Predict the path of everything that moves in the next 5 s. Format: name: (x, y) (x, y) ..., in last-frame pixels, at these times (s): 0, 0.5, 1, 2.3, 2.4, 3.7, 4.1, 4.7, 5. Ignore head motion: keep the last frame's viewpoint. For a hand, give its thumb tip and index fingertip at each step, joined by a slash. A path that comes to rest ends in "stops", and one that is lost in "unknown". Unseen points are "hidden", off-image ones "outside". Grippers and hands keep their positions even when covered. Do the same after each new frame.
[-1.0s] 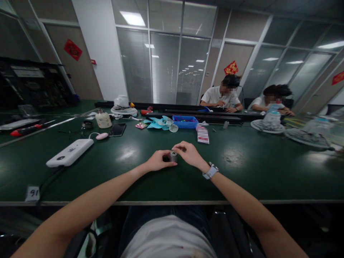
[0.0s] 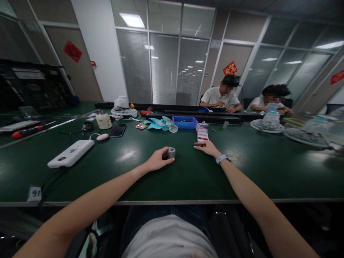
small pink nail tip: hidden hidden hidden hidden hidden hidden hidden (180, 144) (173, 150)
right hand: (195, 147)/(195, 144) (175, 150)/(173, 149) (174, 152)/(172, 152) (174, 156)/(172, 153) (173, 157)/(171, 152) (193, 143)/(192, 143) (195, 143)/(194, 143) (182, 145)/(180, 144) (174, 151)/(172, 150)

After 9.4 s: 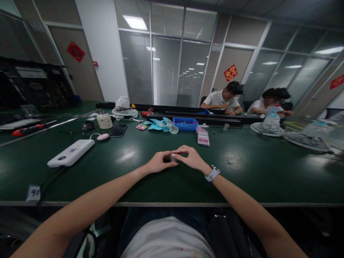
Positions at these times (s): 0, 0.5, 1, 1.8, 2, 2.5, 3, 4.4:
small pink nail tip: (173, 155) (173, 152) (193, 144) hidden hidden hidden hidden hidden
small pink nail tip: hidden hidden hidden hidden (180, 145) (172, 152) stops
right hand: (174, 156)/(171, 153) (174, 152)/(172, 153) (194, 145)/(192, 144) (194, 145)/(194, 145) (182, 147)/(181, 145) (173, 153)/(171, 152) (173, 156)/(170, 152) (173, 158)/(173, 154)

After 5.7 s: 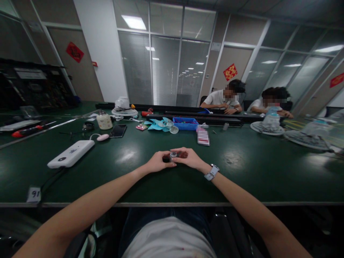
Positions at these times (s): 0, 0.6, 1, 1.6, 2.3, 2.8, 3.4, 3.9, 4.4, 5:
small pink nail tip: (173, 154) (175, 150) (174, 152) (173, 153) (193, 147) hidden hidden hidden hidden hidden
right hand: (173, 160)/(171, 151) (178, 147)/(171, 152) (177, 148)/(173, 153) (173, 153)/(171, 154) (193, 147)/(192, 147) (194, 148)/(193, 146) (175, 151)/(172, 150) (175, 152)/(172, 152) (174, 155)/(171, 152) (174, 158)/(172, 154)

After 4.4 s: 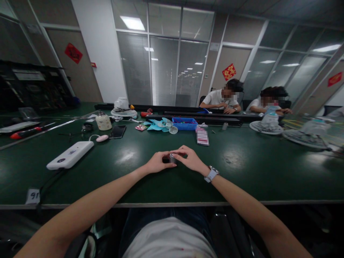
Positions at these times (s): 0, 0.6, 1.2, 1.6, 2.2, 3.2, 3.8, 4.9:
small silver metal cylinder: (173, 158) (173, 158) (173, 158) (173, 159) (167, 152) (173, 161) stops
small pink nail tip: (172, 155) (172, 155) (172, 154) (173, 153) (196, 144) hidden hidden hidden
left hand: (176, 166)/(178, 155) (176, 166)/(177, 158) (176, 166)/(178, 156) (176, 166)/(177, 158) (169, 157)/(168, 149) (176, 169)/(177, 159) stops
right hand: (174, 156)/(170, 152) (173, 158)/(171, 154) (174, 154)/(170, 153) (174, 152)/(172, 152) (197, 145)/(196, 145) (174, 154)/(171, 153) (174, 155)/(171, 156) (173, 155)/(171, 156)

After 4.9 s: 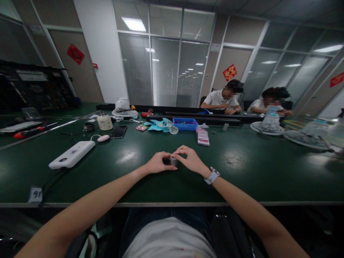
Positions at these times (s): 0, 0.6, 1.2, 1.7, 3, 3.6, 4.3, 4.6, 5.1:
small pink nail tip: (173, 156) (174, 156) (173, 157) (173, 156) (197, 145) hidden hidden hidden hidden
right hand: (173, 156)/(172, 157) (173, 155)/(171, 157) (173, 155)/(173, 157) (174, 155)/(173, 157) (197, 145)/(198, 146) (194, 146)/(196, 144) (176, 150)/(175, 150) (173, 151)/(172, 152) (172, 153)/(170, 151)

